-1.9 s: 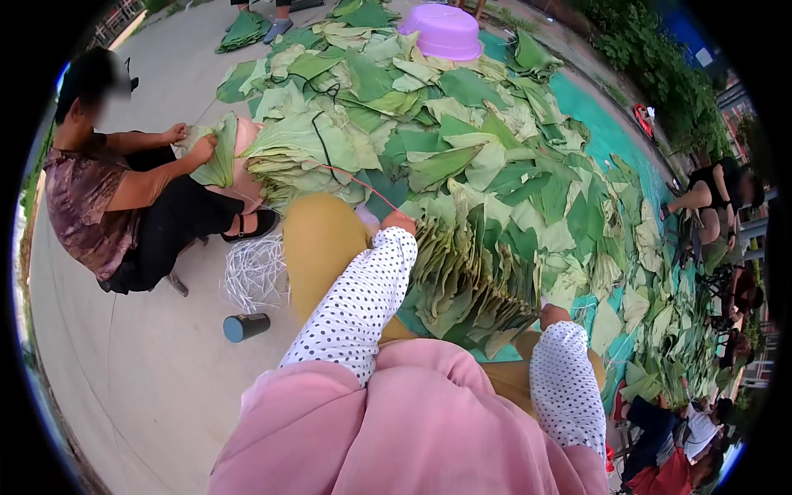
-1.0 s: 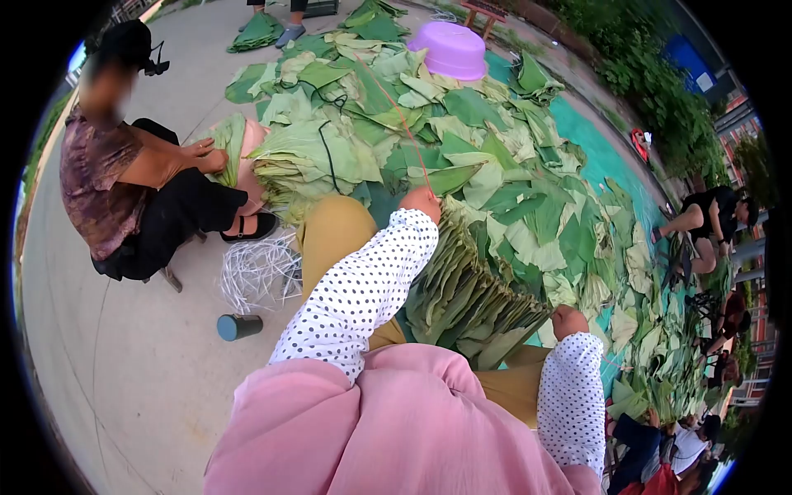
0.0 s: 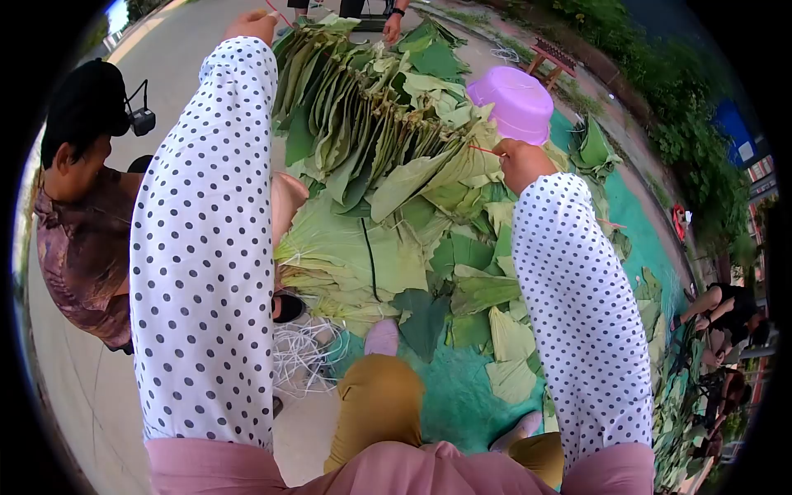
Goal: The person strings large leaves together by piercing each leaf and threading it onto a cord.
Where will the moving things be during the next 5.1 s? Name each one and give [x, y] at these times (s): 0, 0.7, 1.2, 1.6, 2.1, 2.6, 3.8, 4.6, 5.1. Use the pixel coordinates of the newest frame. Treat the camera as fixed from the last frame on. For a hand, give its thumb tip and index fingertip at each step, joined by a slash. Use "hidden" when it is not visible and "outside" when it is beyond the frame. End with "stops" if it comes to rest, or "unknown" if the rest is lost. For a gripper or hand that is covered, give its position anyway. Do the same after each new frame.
bunch of leaves strung on red cord: [371, 118] [368, 166] stops
black cord: [370, 257] [363, 232] [363, 247] [469, 376] [484, 419] [593, 473] outside outside outside
left hand: [274, 34]/[266, 26] [381, 256]/[369, 249] [363, 265]/[366, 269] [505, 451]/[503, 445] outside outside [496, 485]/[492, 488] [495, 483]/[490, 486] [530, 475]/[522, 473]
right hand: [508, 164]/[499, 155] [516, 312]/[510, 293] [524, 436]/[525, 425] [523, 463]/[503, 451] [531, 466]/[514, 455] outside unknown

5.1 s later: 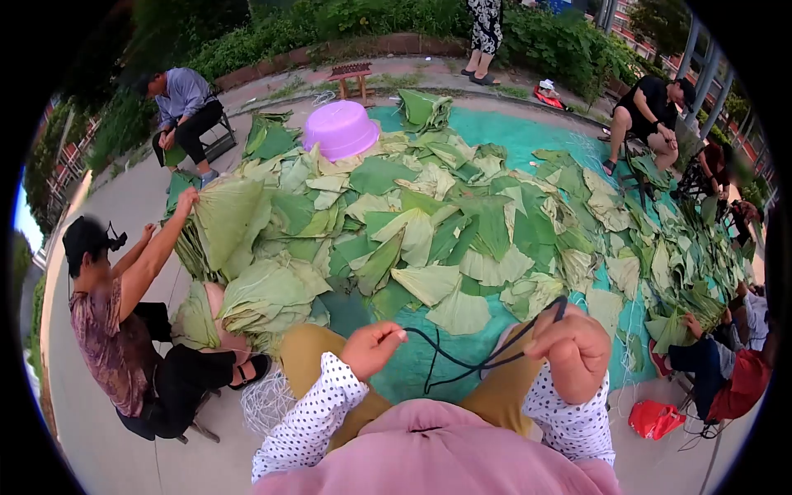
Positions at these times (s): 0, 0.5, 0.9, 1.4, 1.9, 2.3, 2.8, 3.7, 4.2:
black cord: [476, 366] [447, 359] [423, 352] [393, 343] [410, 313] [428, 346] [441, 332] [448, 331] [510, 313]
left hand: [402, 334]/[403, 339] [436, 294]/[419, 286] [451, 338]/[448, 313] [431, 369]/[442, 326] [451, 380]/[470, 346] [477, 387]/[486, 363] [472, 386]/[472, 371] [419, 350]/[413, 361] [406, 346]/[405, 351]
right hand: [554, 345]/[533, 345] [509, 303]/[502, 303] [378, 253]/[389, 250] [466, 311]/[458, 311] [433, 308]/[428, 291] [469, 316]/[468, 308] [484, 324]/[477, 324] [433, 364]/[425, 355] [660, 262]/[653, 255]

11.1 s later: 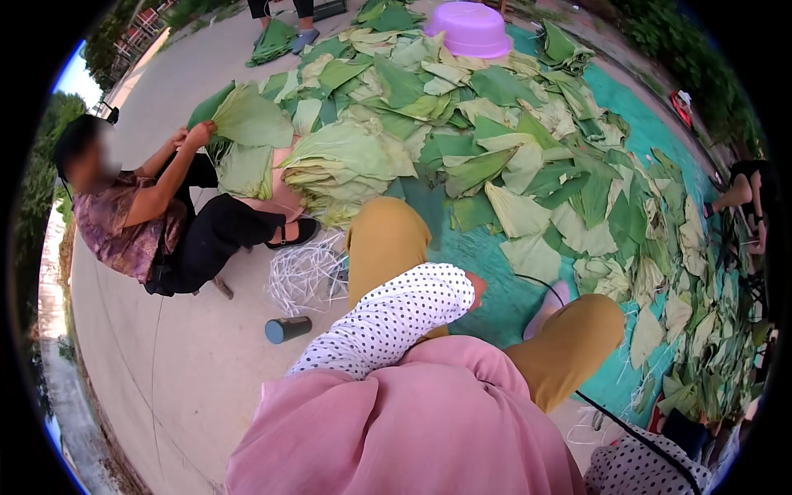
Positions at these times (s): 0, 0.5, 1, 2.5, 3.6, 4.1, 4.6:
black cord: hidden hidden [611, 415] hidden [631, 320] [641, 326] [659, 386]

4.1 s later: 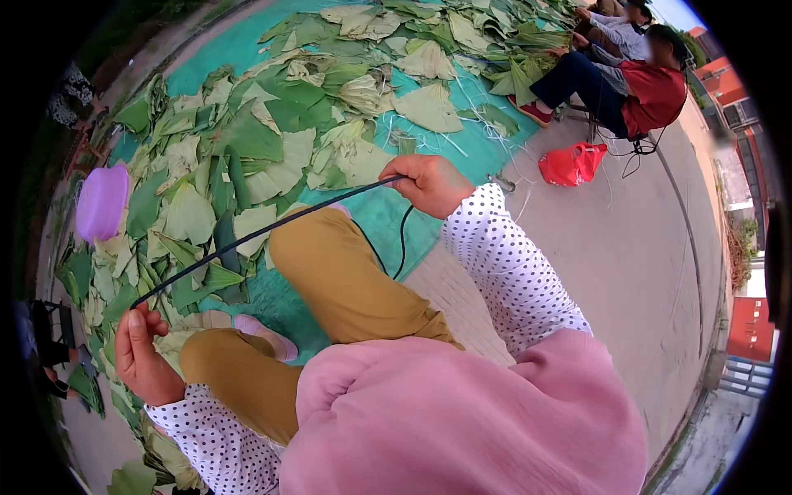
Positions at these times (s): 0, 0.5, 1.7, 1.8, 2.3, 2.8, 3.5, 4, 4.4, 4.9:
black cord: [285, 222] [377, 204] [259, 187] [252, 185] [245, 188] [237, 188] [209, 193] [214, 196] [215, 192] [214, 185]
crumpled pale leaf: [356, 161] [356, 161] [356, 161] [356, 161] [332, 138] [239, 210] [294, 197] stops
yellow-green folded leaf: hidden hidden hidden hidden hidden [277, 113] [291, 116] [210, 151] [221, 201] [231, 191]
left hand: [132, 317]/[139, 304] [89, 342]/[96, 331] [168, 222]/[179, 217] [167, 223]/[178, 217] [165, 228]/[177, 225] [172, 223]/[183, 219] [164, 219]/[171, 216] [164, 226]/[172, 220] [168, 221]/[177, 215] [167, 212]/[175, 206]
right hand: [395, 187]/[390, 179] [554, 140]/[548, 138] [382, 199]/[386, 183] [356, 172]/[369, 157] [316, 153]/[324, 147] [240, 189]/[236, 184] [278, 126]/[310, 117] [219, 168]/[218, 161] [230, 168]/[227, 172] [280, 120]/[313, 115]

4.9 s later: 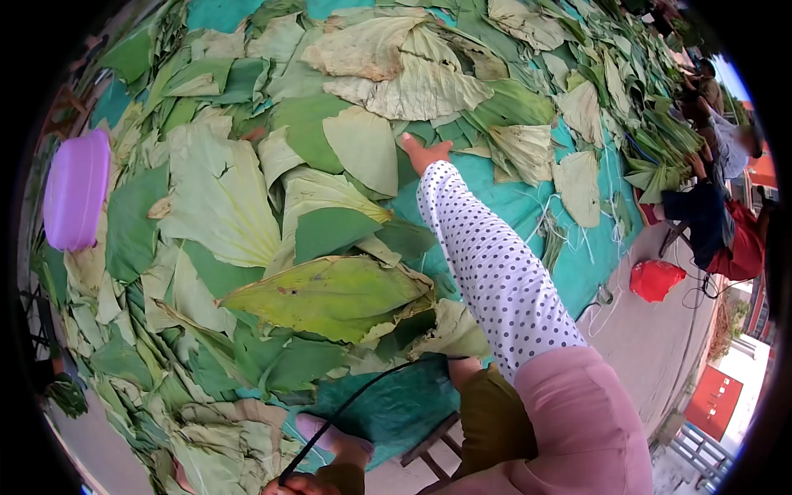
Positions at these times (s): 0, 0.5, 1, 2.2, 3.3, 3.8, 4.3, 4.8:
black cord: [353, 397] [339, 407] [354, 421] outside [608, 442] [603, 437] stops
handful of pale and green leaves: [353, 145] [345, 134] [298, 138] outside hidden hidden hidden hidden
left hand: [279, 493]/[295, 482] [262, 494]/[275, 482] outside outside outside outside outside outside
right hand: [402, 140]/[452, 146] [388, 122]/[404, 132] [356, 125]/[379, 98] outside/[342, 477] outside outside outside outside

